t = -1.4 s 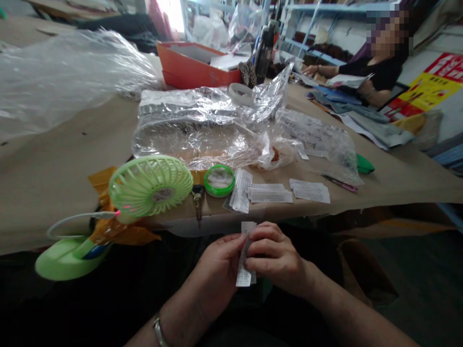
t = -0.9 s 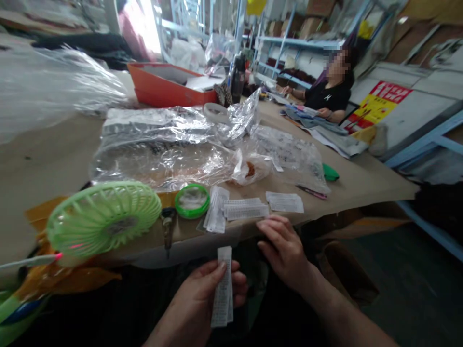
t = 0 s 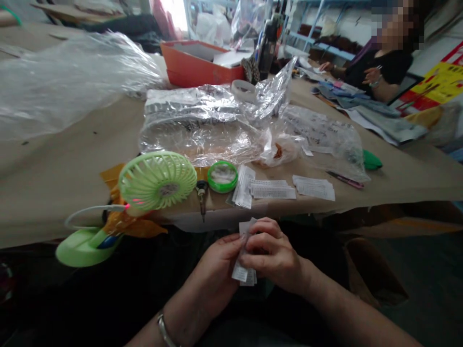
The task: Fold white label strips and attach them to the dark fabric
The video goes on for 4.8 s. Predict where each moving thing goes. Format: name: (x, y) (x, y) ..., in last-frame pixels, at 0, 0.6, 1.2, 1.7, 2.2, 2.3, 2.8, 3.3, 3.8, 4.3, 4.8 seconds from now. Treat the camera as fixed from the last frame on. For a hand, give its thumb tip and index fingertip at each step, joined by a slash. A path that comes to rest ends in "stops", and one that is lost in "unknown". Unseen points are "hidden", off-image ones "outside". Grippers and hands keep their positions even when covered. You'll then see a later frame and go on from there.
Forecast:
bunch of white label strips: (245, 254) (242, 256) (247, 277) (242, 283) (235, 273) (235, 275) (224, 260) (226, 259) (230, 282) (229, 284) (219, 274)
left hand: (257, 237)/(261, 237) (252, 242)/(254, 243) (256, 258)/(261, 269) (251, 261)/(256, 279) (247, 255)/(250, 261) (248, 255)/(252, 259) (226, 241)/(231, 238) (230, 243)/(234, 245) (241, 259)/(244, 277) (241, 259)/(244, 270) (234, 256)/(233, 269)
right hand: (246, 259)/(243, 265) (249, 270)/(240, 269) (247, 269)/(241, 261) (237, 268)/(228, 248) (240, 256)/(232, 236) (237, 260)/(228, 240) (232, 310)/(234, 240) (231, 295)/(234, 243) (235, 264)/(220, 248) (235, 271)/(229, 265) (227, 263)/(218, 242)

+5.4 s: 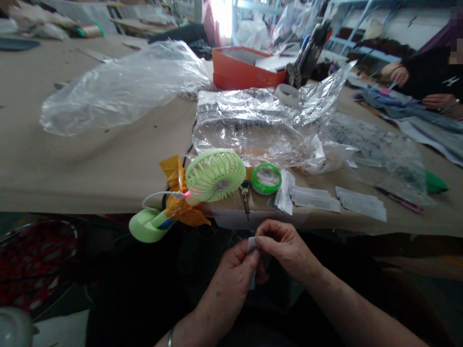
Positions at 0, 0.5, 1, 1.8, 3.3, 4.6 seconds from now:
bunch of white label strips: (252, 258) (246, 233) (248, 228) (247, 249) hidden hidden
bunch of white label strips: hidden hidden hidden hidden (287, 242) (291, 256)
left hand: (265, 249)/(268, 265) (247, 234)/(252, 234) (242, 227)/(249, 231) (246, 237)/(251, 242) (299, 234)/(298, 236) (305, 246)/(300, 251)
right hand: (256, 238)/(260, 243) (253, 229)/(253, 235) (253, 225)/(252, 230) (270, 238)/(268, 237) (320, 212)/(310, 208) (355, 217)/(350, 205)

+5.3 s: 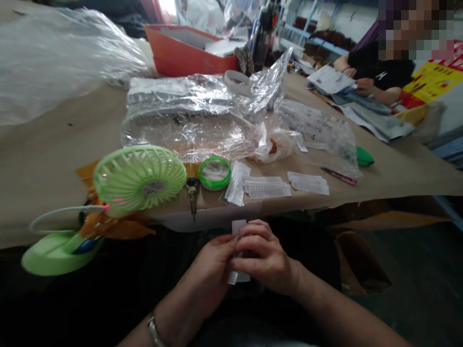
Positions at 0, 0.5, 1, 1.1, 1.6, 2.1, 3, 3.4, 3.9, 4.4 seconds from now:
bunch of white label strips: (238, 252) (241, 258) (235, 255) (237, 261) (233, 258) (231, 259) (228, 267) (223, 266) (211, 268) (211, 269)
left hand: (253, 242)/(257, 241) (250, 242)/(257, 247) (246, 241)/(250, 246) (251, 245)/(255, 253) (243, 245)/(246, 248) (239, 244)/(246, 250) (238, 249)/(244, 265) (233, 248)/(237, 261) (219, 251)/(226, 264) (220, 250)/(225, 264)
right hand: (239, 262)/(232, 269) (240, 253)/(237, 260) (244, 261)/(239, 269) (245, 257)/(241, 265) (238, 265)/(234, 275) (252, 259)/(247, 245) (237, 249)/(229, 230) (232, 245)/(225, 229) (219, 246)/(210, 236) (218, 244)/(214, 232)

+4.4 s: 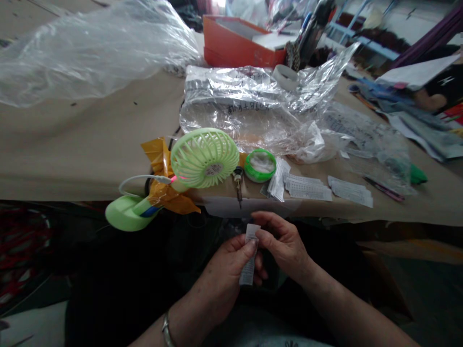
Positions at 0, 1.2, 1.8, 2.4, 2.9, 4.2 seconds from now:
bunch of white label strips: (250, 254) (244, 259) (240, 228) (240, 216) (239, 212) hidden
left hand: (260, 239)/(263, 253) (257, 240)/(259, 255) (247, 229)/(252, 230) (236, 217)/(244, 221) (235, 212)/(242, 218) (246, 243)/(249, 240)
right hand: (258, 233)/(253, 221) (252, 236)/(246, 222) (247, 221)/(248, 227) (245, 213)/(244, 219) (245, 208)/(244, 214) (283, 208)/(279, 196)

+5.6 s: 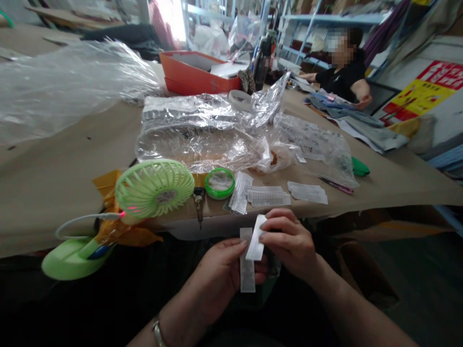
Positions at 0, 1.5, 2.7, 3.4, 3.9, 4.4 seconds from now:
bunch of white label strips: (247, 260) (246, 267) (231, 267) (240, 282) (228, 279) (209, 277)
left hand: (254, 243)/(261, 247) (254, 249)/(259, 255) (241, 249)/(246, 254) (250, 265)/(253, 283) (241, 262)/(243, 273) (221, 260)/(222, 281)
right hand: (267, 238)/(261, 243) (294, 224)/(290, 225) (247, 282)/(239, 265) (248, 272)/(235, 265) (235, 267)/(226, 244) (212, 247)/(219, 253)

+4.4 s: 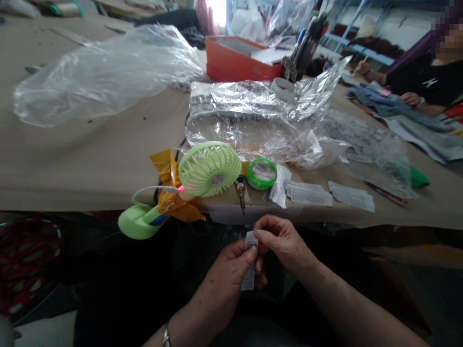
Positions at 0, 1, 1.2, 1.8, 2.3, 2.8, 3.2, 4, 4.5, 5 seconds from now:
bunch of white label strips: (250, 259) (244, 222) (243, 221) (243, 245) hidden hidden hidden hidden hidden hidden
bunch of white label strips: hidden hidden hidden hidden (280, 186) (287, 196) (287, 229) (285, 250) (290, 255) (284, 258)
left hand: (263, 246)/(263, 266) (239, 222)/(246, 225) (239, 221)/(246, 224) (241, 233)/(246, 233) (252, 239)/(257, 241) (291, 230)/(292, 237) (290, 215)/(297, 222) (294, 233)/(297, 237) (307, 243)/(313, 245) (296, 238)/(297, 247)
right hand: (254, 232)/(258, 238) (249, 218)/(248, 223) (249, 218)/(248, 223) (269, 229)/(269, 230) (290, 208)/(283, 203) (290, 209)/(288, 210) (298, 250)/(288, 251) (319, 212)/(310, 211) (290, 263)/(291, 264) (333, 221)/(329, 207)

